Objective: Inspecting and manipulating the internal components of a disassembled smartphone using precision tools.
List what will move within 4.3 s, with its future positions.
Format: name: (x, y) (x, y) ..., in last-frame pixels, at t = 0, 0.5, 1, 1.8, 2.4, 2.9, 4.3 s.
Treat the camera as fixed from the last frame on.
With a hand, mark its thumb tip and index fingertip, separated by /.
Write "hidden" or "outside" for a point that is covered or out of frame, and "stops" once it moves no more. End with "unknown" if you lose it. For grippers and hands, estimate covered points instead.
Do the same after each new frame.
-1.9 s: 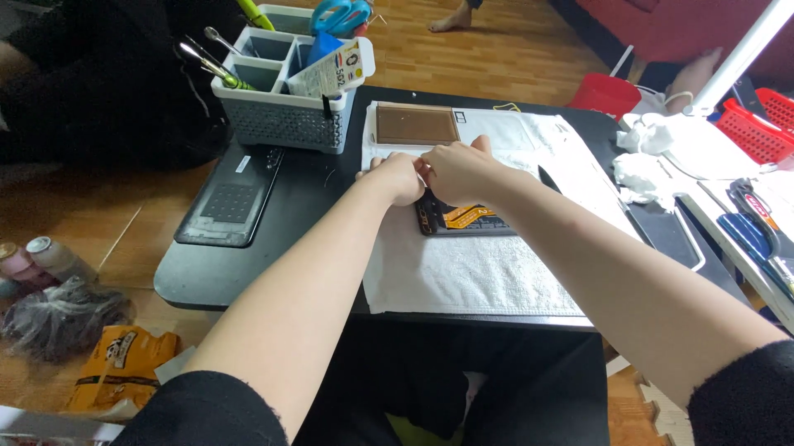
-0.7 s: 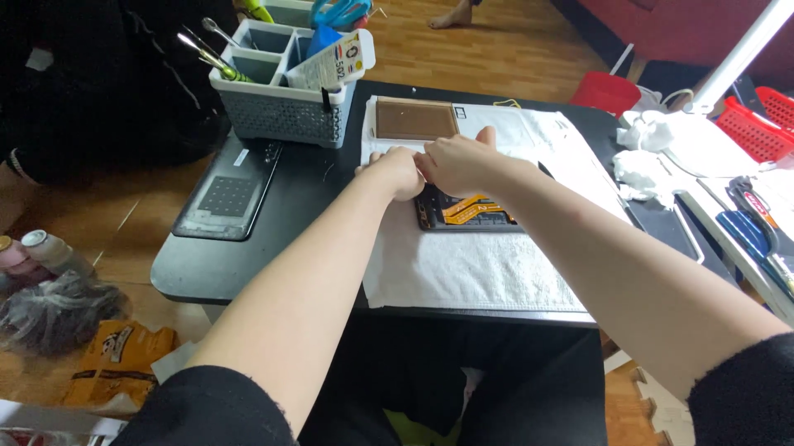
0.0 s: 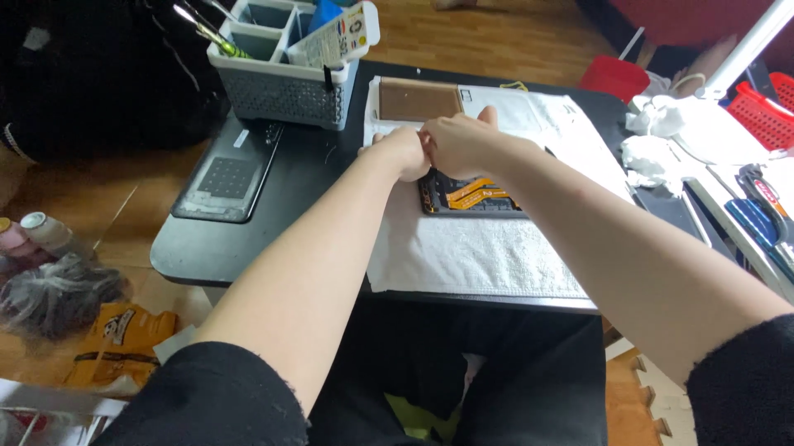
right hand: (431, 144)/(430, 144) (435, 145)/(435, 143) (437, 146)/(434, 145) (419, 143)/(444, 157) (450, 141)/(446, 161) (442, 150)/(430, 138) (443, 150)/(430, 144)

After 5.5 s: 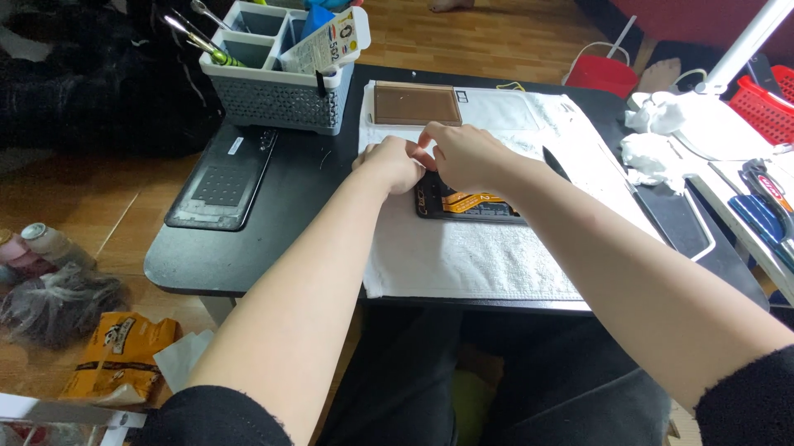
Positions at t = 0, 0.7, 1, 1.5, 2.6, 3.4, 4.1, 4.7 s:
small thin metal screwdriver bit: hidden (443, 163) (487, 157) (481, 166) (483, 165) (437, 174) hidden hidden
left hand: (426, 166)/(435, 162) (437, 166)/(435, 162) (443, 176)/(440, 173) (428, 169)/(426, 178) (424, 109)/(438, 107) (418, 162)/(423, 163) (416, 162)/(421, 161) (423, 183)/(431, 164)
right hand: (439, 151)/(424, 147) (454, 144)/(433, 127) (503, 148)/(488, 129) (498, 155)/(483, 145) (491, 155)/(489, 140) (440, 155)/(436, 167) (435, 158)/(448, 171) (430, 154)/(451, 171)

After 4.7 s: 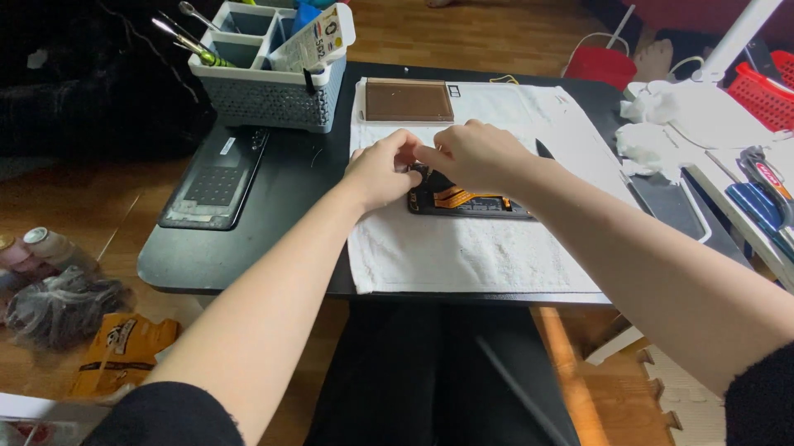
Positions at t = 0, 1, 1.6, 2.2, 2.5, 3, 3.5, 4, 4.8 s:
left hand: (416, 180)/(423, 160) (423, 176)/(430, 173) (423, 176)/(429, 173) (424, 177)/(432, 173) (420, 178)/(421, 172) (418, 176)/(429, 170) (423, 177)/(428, 172) (426, 178)/(436, 174) (423, 177)/(429, 170)
right hand: (421, 150)/(443, 166) (421, 149)/(439, 168) (420, 154)/(438, 162) (429, 154)/(434, 162) (434, 161)/(426, 162) (412, 148)/(424, 159) (435, 161)/(417, 150) stops

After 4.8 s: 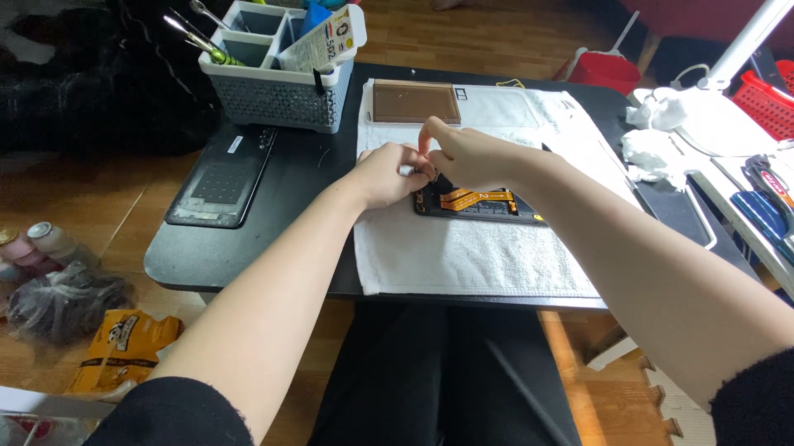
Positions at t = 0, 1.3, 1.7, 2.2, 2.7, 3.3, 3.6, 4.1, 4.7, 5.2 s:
small thin metal screwdriver bit: (433, 175) (435, 172) (476, 168) (472, 176) (471, 176) (472, 177) (474, 177) (475, 177) (475, 165) (438, 180)
left hand: (428, 180)/(435, 173) (427, 178)/(436, 174) (433, 181)/(439, 181) (426, 178)/(430, 176) (421, 171)/(429, 166) (428, 156)/(439, 152) (430, 117)/(437, 113) (451, 104)/(454, 96) (428, 108)/(442, 106) (420, 163)/(420, 156)
right hand: (440, 159)/(425, 149) (446, 166)/(432, 151) (490, 158)/(478, 147) (483, 161)/(469, 157) (482, 161)/(468, 158) (479, 160)/(466, 157) (486, 159)/(474, 159) (485, 161)/(475, 162) (478, 161)/(473, 157) (438, 164)/(435, 172)

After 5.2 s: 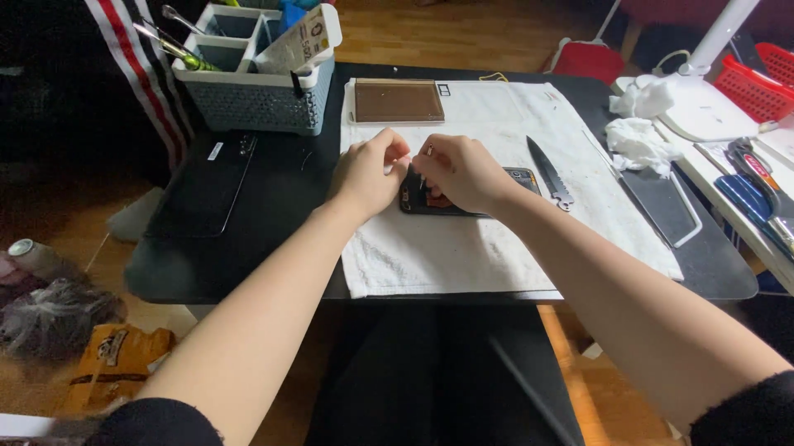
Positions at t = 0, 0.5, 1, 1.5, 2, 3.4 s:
left hand: (405, 163)/(404, 156) (408, 165)/(402, 162) (409, 165)/(406, 165) (403, 178)/(408, 160) (405, 203)/(414, 179) (414, 203)/(417, 168)
right hand: (422, 164)/(420, 172) (419, 169)/(424, 176) (421, 165)/(432, 177) (418, 170)/(425, 180) (412, 168)/(428, 182) (423, 174)/(403, 160)

